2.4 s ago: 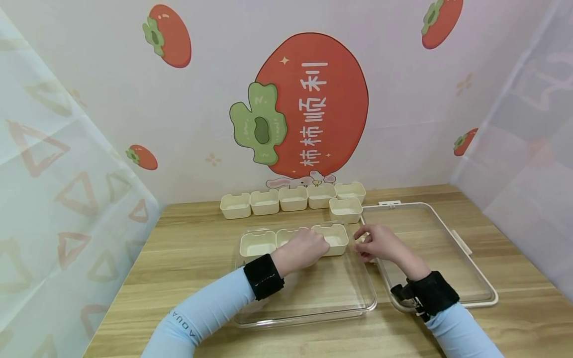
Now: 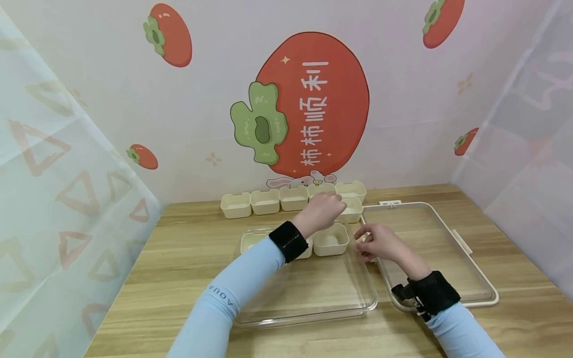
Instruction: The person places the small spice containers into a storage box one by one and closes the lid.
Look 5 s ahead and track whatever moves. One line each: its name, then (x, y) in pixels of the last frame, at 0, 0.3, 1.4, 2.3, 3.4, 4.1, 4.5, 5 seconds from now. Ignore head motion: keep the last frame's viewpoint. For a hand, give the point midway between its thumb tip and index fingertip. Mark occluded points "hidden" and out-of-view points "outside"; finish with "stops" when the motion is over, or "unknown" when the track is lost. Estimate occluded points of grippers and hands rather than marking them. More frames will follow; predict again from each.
small cream spice container: (349, 210) (349, 210) (350, 210) (351, 208) (346, 201) (344, 206) (339, 210) (331, 216)
left hand: (332, 212) (334, 212) (333, 213) (334, 210) (327, 208) (323, 216) (317, 220) (310, 227)

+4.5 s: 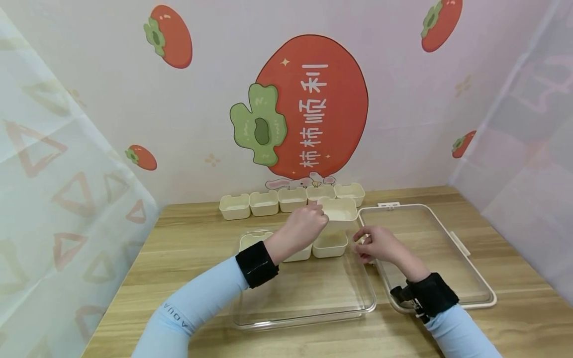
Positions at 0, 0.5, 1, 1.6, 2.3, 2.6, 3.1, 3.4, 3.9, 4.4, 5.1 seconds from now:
small cream spice container: (338, 212) (331, 218) (323, 225) (312, 237) (297, 246) (290, 250) (280, 260) (274, 264) (268, 269) (265, 271) (261, 272)
left hand: (316, 221) (309, 228) (301, 234) (290, 246) (272, 257) (266, 262) (257, 271) (250, 274) (243, 278) (240, 281) (237, 282)

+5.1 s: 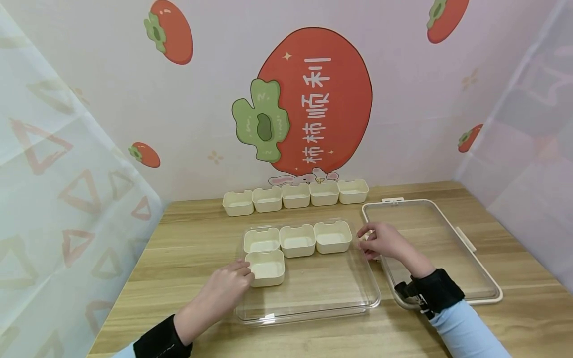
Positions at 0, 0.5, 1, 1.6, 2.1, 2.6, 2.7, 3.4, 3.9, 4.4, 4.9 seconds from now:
left hand: (241, 278) (237, 280) (236, 283) (238, 282) (238, 283) (245, 267) (244, 260) (236, 219) (234, 209) (230, 202) (228, 206)

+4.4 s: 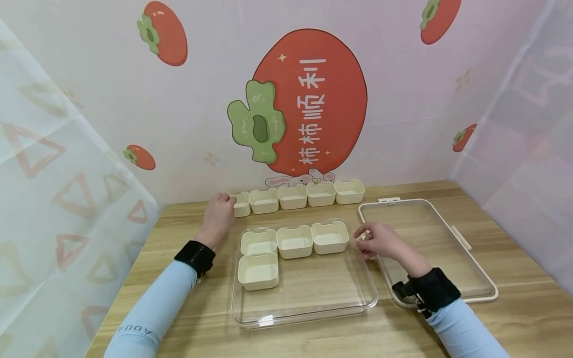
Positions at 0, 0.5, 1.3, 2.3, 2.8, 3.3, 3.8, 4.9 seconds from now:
small cream spice container: (237, 205) (237, 204) (236, 204) (234, 201) (240, 201) (250, 205) (260, 213) (286, 233)
left hand: (226, 204) (225, 208) (224, 212) (223, 209) (231, 210) (241, 214) (250, 221) (272, 245)

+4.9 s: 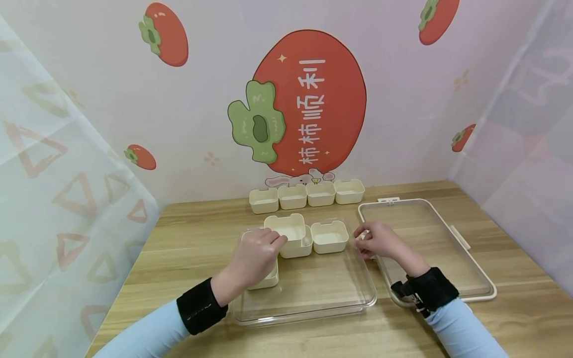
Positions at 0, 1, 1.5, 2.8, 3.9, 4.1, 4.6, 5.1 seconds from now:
small cream spice container: (286, 231) (297, 243) (301, 247) (304, 260) (302, 265) stops
left hand: (272, 243) (281, 256) (283, 260) (289, 269) (290, 272) (290, 272) (287, 273) (284, 275)

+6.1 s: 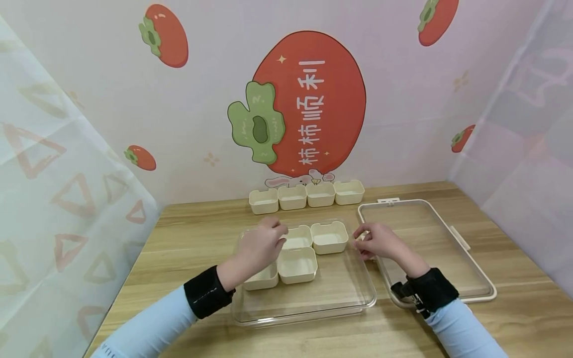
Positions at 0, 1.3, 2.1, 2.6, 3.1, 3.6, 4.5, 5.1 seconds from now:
left hand: (279, 238) (258, 206) (253, 205) stops

